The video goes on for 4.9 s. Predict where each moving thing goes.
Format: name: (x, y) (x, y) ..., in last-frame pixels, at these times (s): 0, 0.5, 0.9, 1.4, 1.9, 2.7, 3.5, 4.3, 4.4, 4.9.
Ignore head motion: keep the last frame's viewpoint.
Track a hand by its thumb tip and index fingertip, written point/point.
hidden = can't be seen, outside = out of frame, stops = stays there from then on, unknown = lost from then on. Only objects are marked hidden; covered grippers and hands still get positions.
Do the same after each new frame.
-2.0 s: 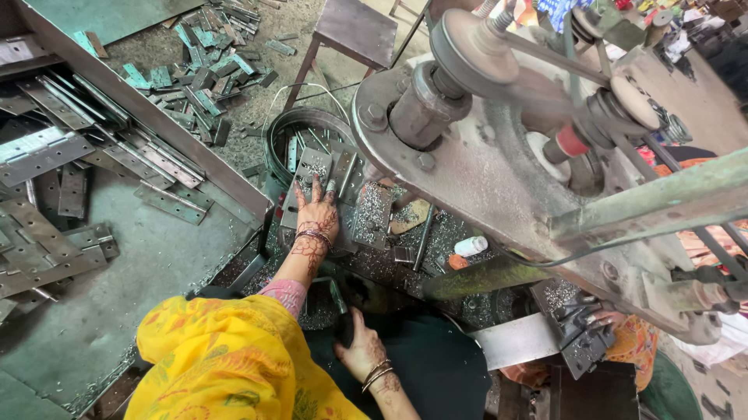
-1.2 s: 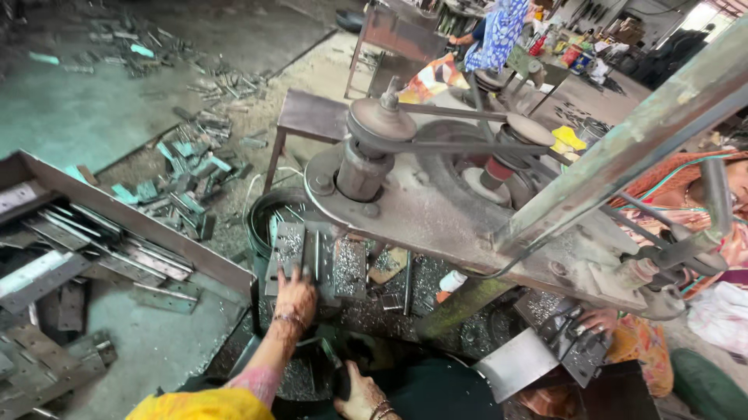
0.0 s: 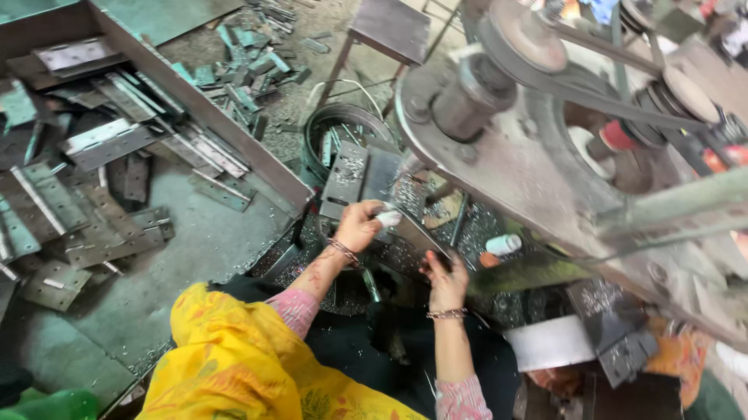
steel butt hinge: (417, 237) (369, 214) (368, 210) (366, 207) (368, 196) (370, 193) (375, 183) (372, 171) (374, 171) (380, 165)
bent metal lever with black grip: (375, 300) (375, 300) (370, 305) (368, 303) (360, 302) (363, 313) (368, 308) (368, 304) (368, 306) (363, 310)
left hand: (382, 219)/(387, 207) (356, 244)/(357, 225) (353, 244)/(359, 225) (350, 239)/(355, 224) (352, 234)/(354, 222) (358, 225)/(359, 213) (358, 222)/(360, 208) (358, 210)/(361, 196) (359, 209)/(362, 195) (364, 205)/(367, 195)
right hand: (430, 255)/(438, 248) (371, 258)/(372, 238) (361, 334)/(385, 298) (359, 331)/(379, 298) (350, 331)/(369, 301) (352, 336)/(371, 304) (357, 336)/(376, 302) (359, 339)/(376, 303) (359, 340)/(375, 304) (353, 337)/(373, 305)

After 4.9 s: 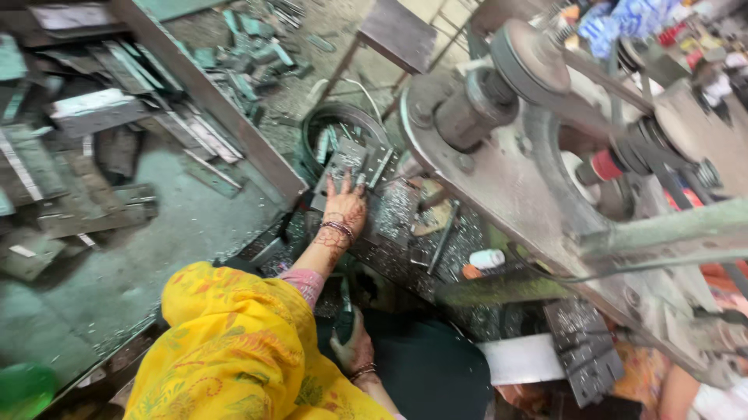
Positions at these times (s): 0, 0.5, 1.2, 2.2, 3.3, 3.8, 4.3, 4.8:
steel butt hinge: hidden hidden hidden hidden (222, 180) (345, 219) (359, 213) (366, 209)
bent metal lever with black grip: (346, 310) (358, 303) (366, 300) (362, 300) (355, 301) (348, 296) (361, 292) (345, 317)
left hand: (358, 206)/(362, 196) (216, 198)/(217, 193) (55, 196)/outside (184, 226)/(144, 211) (212, 190)/(200, 164) (329, 222)/(332, 202) (337, 234)/(343, 229) (345, 235)/(350, 223)
right hand: (334, 336)/(357, 305) (348, 329)/(368, 297) (357, 327)/(376, 295) (352, 325)/(369, 295) (345, 332)/(362, 297) (336, 328)/(358, 291) (351, 324)/(371, 289) (330, 341)/(355, 308)

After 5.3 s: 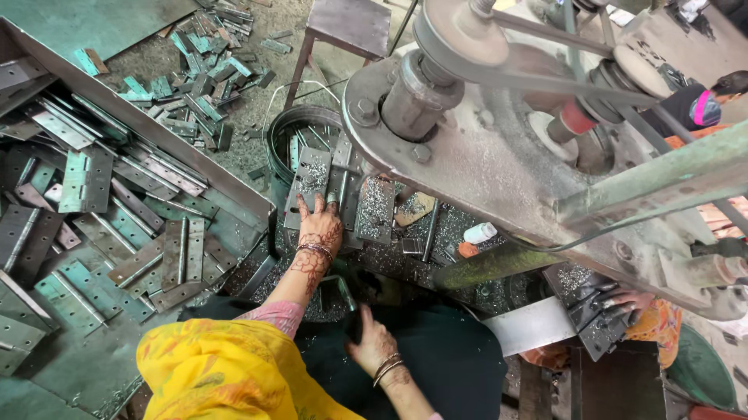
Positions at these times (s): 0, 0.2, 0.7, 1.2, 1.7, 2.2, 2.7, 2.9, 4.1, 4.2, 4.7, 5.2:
steel butt hinge: (342, 195) (345, 194) (344, 189) (348, 181) (342, 166) (344, 172) (347, 172) (345, 173) (376, 245) (383, 241) (342, 220) (347, 211)
left hand: (332, 229)/(332, 221) (331, 228)/(333, 216) (335, 220)/(336, 215) (334, 221)/(338, 206) (332, 210)/(334, 196) (332, 217)/(333, 202) (333, 210)/(336, 200) (329, 213)/(335, 202) (342, 234)/(347, 217) (346, 229)/(354, 214) (330, 251)/(332, 235) (333, 240)/(340, 222)
right hand: (349, 345)/(366, 304) (336, 343)/(354, 307) (344, 353)/(362, 312) (345, 344)/(362, 301) (338, 347)/(353, 309) (345, 344)/(359, 305) (334, 346)/(352, 309) (344, 347)/(361, 306) (386, 268)/(397, 251) (397, 258)/(403, 248) (347, 266)/(345, 242) (342, 337)/(361, 303)

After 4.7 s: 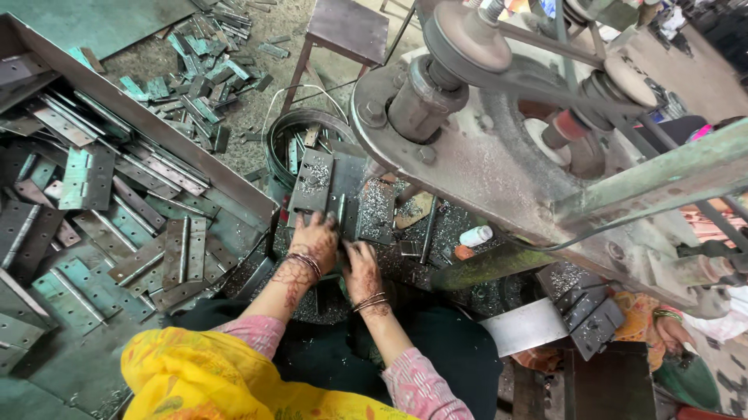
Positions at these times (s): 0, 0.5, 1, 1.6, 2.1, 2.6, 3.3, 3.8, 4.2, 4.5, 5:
steel butt hinge: (341, 219) (345, 211) (343, 201) (342, 193) (347, 191) (344, 178) stops
steel butt hinge: (185, 250) (185, 250) (185, 250) (185, 250) (185, 250) (185, 250) (185, 250) (185, 250) (186, 248) (187, 244) (233, 207)
bent metal lever with black grip: (352, 306) (350, 314) (354, 304) (347, 312) (344, 325) (350, 317) (351, 311) (351, 310) (350, 312) (347, 314) (337, 310)
left hand: (329, 250)/(331, 235) (332, 239)/(338, 222) (333, 232)/(335, 219) (332, 223)/(332, 213) (335, 223)/(334, 217) (333, 218)/(334, 203) (267, 213)/(263, 198) (218, 269)/(202, 253) (220, 260)/(192, 244) (197, 256)/(175, 239) (232, 218)/(222, 198)
right hand: (346, 265)/(344, 241) (339, 335)/(358, 302) (350, 337)/(362, 297) (339, 344)/(354, 298) (332, 346)/(348, 308) (343, 349)/(357, 303) (345, 343)/(356, 300) (344, 339)/(355, 296) (343, 342)/(356, 298) (338, 345)/(353, 299) (330, 342)/(344, 296)

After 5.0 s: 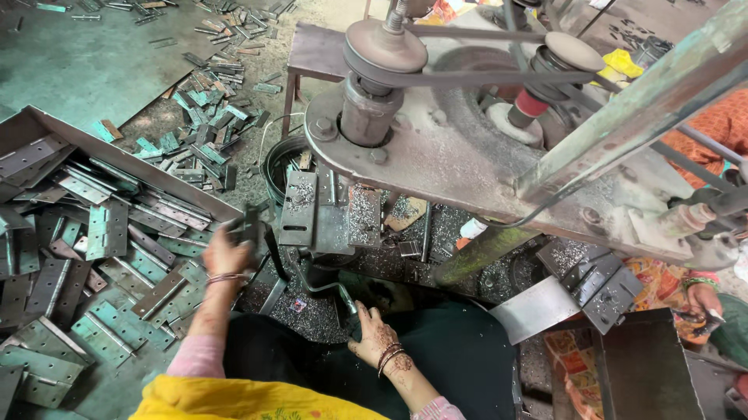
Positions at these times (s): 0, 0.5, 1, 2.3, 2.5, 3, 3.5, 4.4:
steel butt hinge: (242, 231) (326, 234) (334, 224) (333, 208) (332, 205) (331, 200) (338, 193) (339, 185)
left hand: (248, 243)/(237, 226) (325, 255)/(336, 238) (343, 258)/(345, 239) (332, 243)/(329, 239) (331, 241)/(330, 236) (332, 232)/(331, 231) (336, 232)/(337, 222) (331, 220)/(335, 206)

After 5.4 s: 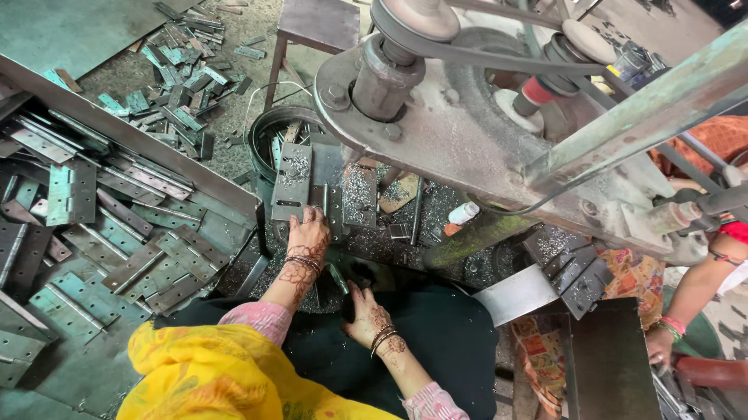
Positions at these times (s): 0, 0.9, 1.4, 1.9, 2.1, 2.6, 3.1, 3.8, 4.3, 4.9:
steel butt hinge: (325, 210) (367, 219) (331, 233) (327, 213) (328, 207) (329, 204) (325, 188) (327, 178) (327, 168) (333, 162)
bent metal lever with black grip: (347, 293) (345, 291) (345, 291) (345, 291) (351, 295) (347, 303) (341, 308) (339, 307) (348, 296) (352, 301)
left hand: (321, 246)/(318, 225) (328, 211)/(324, 198) (312, 236)/(316, 224) (316, 238)/(320, 224) (318, 232)/(322, 224) (317, 230)/(317, 223) (315, 216)/(314, 211) (317, 218)/(320, 210) (319, 204)/(318, 197) (317, 200)/(310, 192)
right hand: (342, 327)/(351, 279) (383, 234)/(390, 224) (347, 266)/(343, 243) (336, 291)/(343, 245) (356, 340)/(377, 290) (363, 347)/(372, 310) (351, 351)/(360, 315) (351, 351)/(362, 315) (365, 351)/(371, 311) (366, 345)/(372, 310)

